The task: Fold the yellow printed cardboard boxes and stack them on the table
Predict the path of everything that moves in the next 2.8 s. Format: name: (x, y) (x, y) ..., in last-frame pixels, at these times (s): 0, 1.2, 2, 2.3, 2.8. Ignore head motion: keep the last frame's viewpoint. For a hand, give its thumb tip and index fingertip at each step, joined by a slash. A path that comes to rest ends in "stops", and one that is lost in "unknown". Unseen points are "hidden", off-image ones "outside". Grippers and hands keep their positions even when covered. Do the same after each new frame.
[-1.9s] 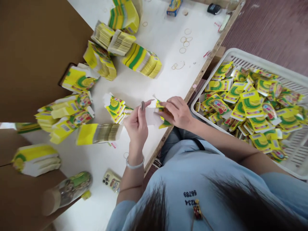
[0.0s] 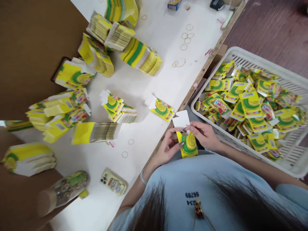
yellow printed cardboard box: (187, 141) (193, 140) (254, 102) stops
yellow printed cardboard box: (161, 109) (161, 109) (159, 104) (178, 103) (177, 114)
left hand: (183, 144)/(181, 131) (174, 124)/(175, 110) (142, 101)/(148, 94) (176, 131)/(163, 98) (173, 120)/(177, 119)
right hand: (188, 127)/(186, 134) (197, 126)/(190, 124) (158, 111)/(156, 92) (176, 110)/(167, 97) (180, 108)/(179, 102)

